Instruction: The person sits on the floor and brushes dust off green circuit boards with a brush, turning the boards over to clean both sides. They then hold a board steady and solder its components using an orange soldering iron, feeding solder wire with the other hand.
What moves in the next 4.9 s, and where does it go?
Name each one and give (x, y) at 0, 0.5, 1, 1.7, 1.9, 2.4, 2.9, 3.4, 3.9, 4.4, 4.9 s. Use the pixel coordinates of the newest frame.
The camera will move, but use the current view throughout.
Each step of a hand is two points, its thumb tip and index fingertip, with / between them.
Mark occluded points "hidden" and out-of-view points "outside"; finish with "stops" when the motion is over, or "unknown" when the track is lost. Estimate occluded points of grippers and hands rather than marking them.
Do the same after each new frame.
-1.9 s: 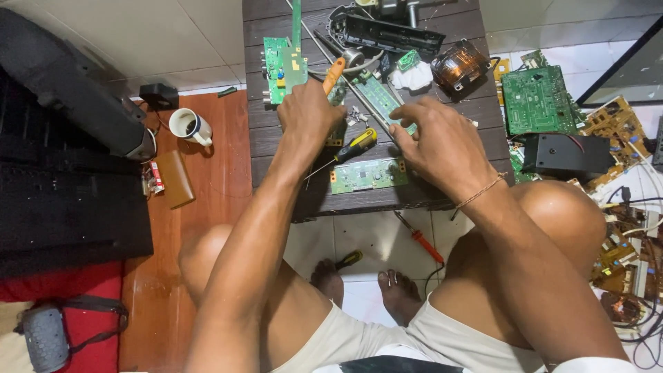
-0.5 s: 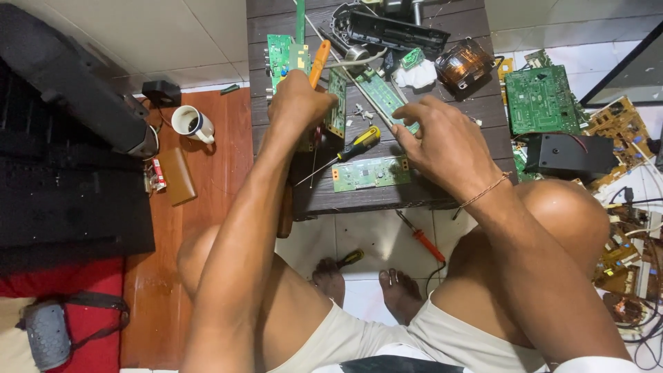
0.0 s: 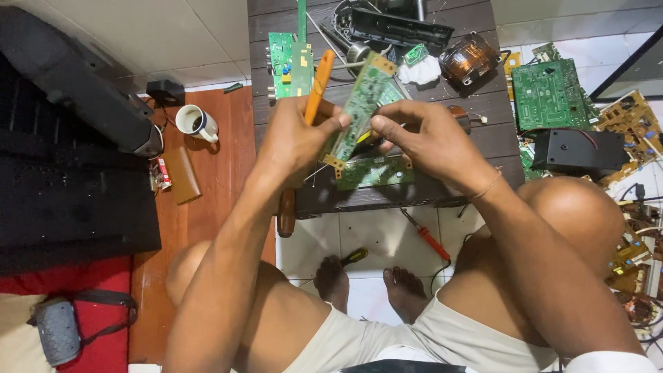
orange-handled paintbrush: (314, 102) (312, 122) (269, 107) (261, 106) (259, 106) (267, 107) (267, 108) (277, 111) (269, 110) (274, 110) (288, 123)
long green circuit board with gold ends and barcode: (359, 110) (385, 93) (358, 93) (355, 88) (355, 87) (362, 94) (362, 94) (367, 94) (362, 94) (360, 90) (370, 93)
left hand: (343, 121)/(342, 118) (344, 134)/(339, 136) (314, 98)/(311, 101) (303, 89)/(302, 87) (303, 90)/(302, 88) (311, 95)/(308, 96) (311, 95)/(307, 96) (317, 100)/(316, 101) (310, 96)/(309, 98) (307, 96)/(312, 110) (314, 107)/(319, 124)
right hand: (375, 121)/(374, 118) (392, 97)/(399, 112) (391, 102)/(392, 107) (397, 100)/(390, 100) (399, 100)/(393, 98) (399, 96)/(400, 96) (402, 101)/(402, 98) (400, 98)/(406, 95) (397, 103)/(398, 89) (397, 98)/(398, 88) (394, 91)/(395, 66)

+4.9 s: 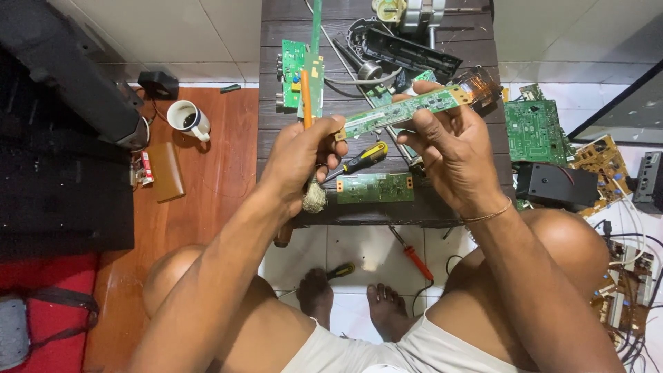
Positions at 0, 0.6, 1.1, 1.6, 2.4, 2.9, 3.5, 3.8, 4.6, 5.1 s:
orange-handled paintbrush: (309, 130) (317, 128) (265, 102) (273, 101) (306, 103) (331, 127) (324, 143) (329, 142) hidden hidden
long green circuit board with gold ends and barcode: (402, 111) (402, 105) (304, 73) (319, 84) stops
small black and green module with wires: (424, 78) (424, 78) (424, 78) (424, 78) (424, 78) (424, 78) (420, 76) (418, 76) (404, 88) (403, 90)
left hand: (338, 117)/(339, 134) (355, 139)/(344, 144) (289, 96)/(291, 110) (289, 108)/(281, 111) (320, 93)/(328, 106) (330, 138)/(332, 122) (318, 165)/(317, 154) (323, 161)/(318, 155) (376, 125)/(379, 103) (370, 127)/(366, 111)
right hand: (421, 112)/(420, 87) (439, 106)/(441, 95) (436, 112)/(436, 95) (445, 123)/(442, 110) (423, 124)/(429, 120) (398, 124)/(408, 116) (400, 92)/(413, 83) (412, 85)/(416, 76) (422, 98)/(403, 88) (415, 98)/(402, 85)

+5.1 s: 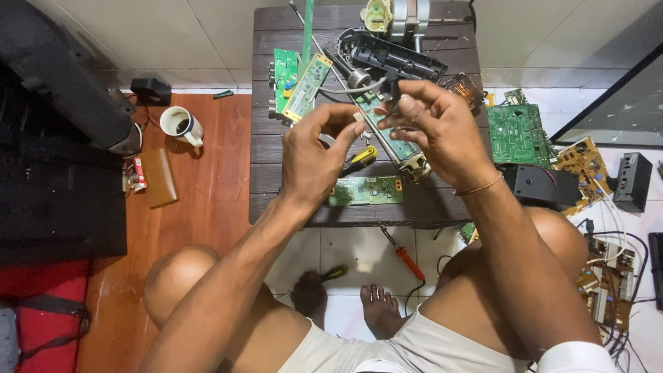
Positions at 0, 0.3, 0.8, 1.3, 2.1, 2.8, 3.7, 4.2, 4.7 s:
orange soldering iron: (405, 257) (405, 257) (405, 257) (405, 257) (405, 257) (405, 257) hidden hidden (588, 119)
small black and green module with wires: (392, 91) (385, 93) (372, 104) (320, 107) (359, 132) stops
left hand: (362, 126)/(358, 112) (350, 119)/(351, 105) (385, 126)/(369, 86) (321, 122)/(317, 96) (347, 125)/(341, 122) (309, 130)/(314, 129) (313, 134)/(314, 126) (308, 116)/(310, 109) (425, 180)/(438, 160)
right hand: (403, 99)/(391, 87) (400, 106)/(389, 92) (389, 111)/(375, 97) (424, 103)/(417, 89) (603, 228)/(610, 232) (507, 323)/(513, 316) (527, 326)/(536, 308) unknown

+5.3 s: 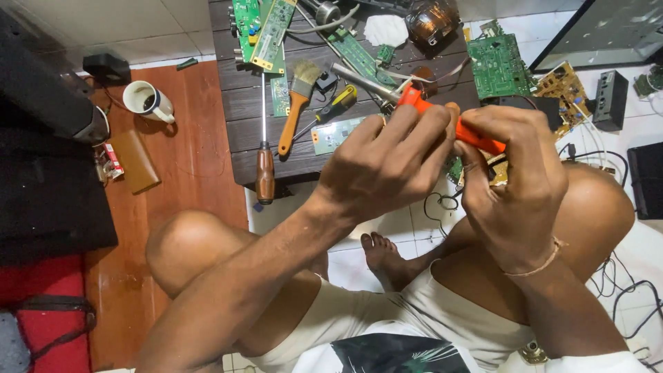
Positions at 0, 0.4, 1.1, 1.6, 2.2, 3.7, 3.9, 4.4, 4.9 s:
orange-handled paintbrush: (297, 106) (297, 106) (297, 106) (293, 106) (285, 75) (276, 79) stops
orange soldering iron: (451, 119) (444, 115) (545, 3) (490, 29) (469, 67) (458, 87) (449, 92) (434, 96) (425, 92)
left hand: (436, 108)/(437, 98) (445, 114)/(430, 121) (233, 58)/(232, 47) (285, 129)/(278, 114) (269, 97)/(267, 84) (344, 153)/(338, 143) (333, 148)/(328, 138) (319, 151)/(312, 131) (317, 150)/(308, 120)
right hand: (459, 144)/(474, 118) (453, 155)/(442, 162) (578, 21)/outside (519, 11)/(494, 21) (486, 38)/(476, 58) (459, 65)/(463, 64) (447, 73)/(450, 71) (427, 76)/(432, 74) (414, 72)/(422, 69)

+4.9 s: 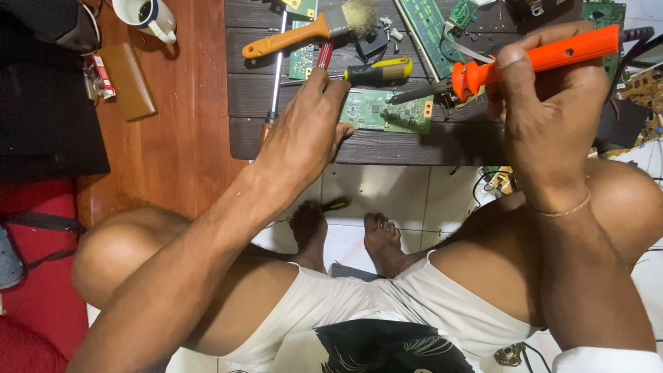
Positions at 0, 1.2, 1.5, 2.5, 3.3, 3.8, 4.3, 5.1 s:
green circuit board with orange tabs: (385, 111) (386, 111) (384, 111) (384, 110) (384, 110) (384, 111) (383, 111) (374, 104)
orange soldering iron: (499, 72) (541, 80) (535, 81) (539, 79) (521, 78) (516, 80) (515, 79) outside
right hand: (507, 54)/(520, 52) (557, 60)/(562, 62) (551, 63)/(556, 63) (557, 61)/(562, 61) (537, 66)/(544, 57) (528, 62)/(535, 57) (525, 59)/(540, 58) outside

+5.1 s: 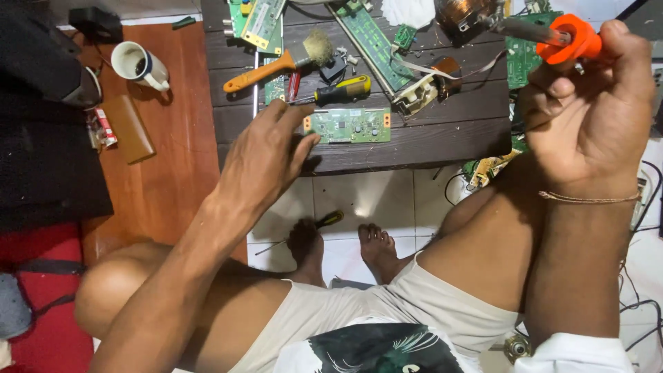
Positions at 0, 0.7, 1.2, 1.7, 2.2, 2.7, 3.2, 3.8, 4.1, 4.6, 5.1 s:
orange soldering iron: (570, 39) (543, 57) (569, 54) (543, 48) (523, 34) (503, 31) (519, 34) (527, 47) (529, 40) (531, 31) (536, 36)
left hand: (311, 138)/(308, 111) (270, 218)/(269, 217) (326, 257)/(326, 254) (335, 246)/(336, 243) (328, 245)/(322, 253) (321, 253)/(317, 254) (259, 229)/(258, 231) (218, 180)/(215, 168) (221, 180)/(218, 173) (232, 187)/(223, 180) (195, 180)/(198, 184)
right hand: (619, 34)/(589, 34) (569, 72)/(550, 67) (593, 65)/(570, 59) (584, 35)/(562, 48) (555, 17)/(522, 29) (534, 13)/(502, 29) (552, 16)/(540, 35) (563, 26)/(541, 34) (567, 20)/(549, 28) (576, 11)/(556, 23) (578, 16)/(563, 26)

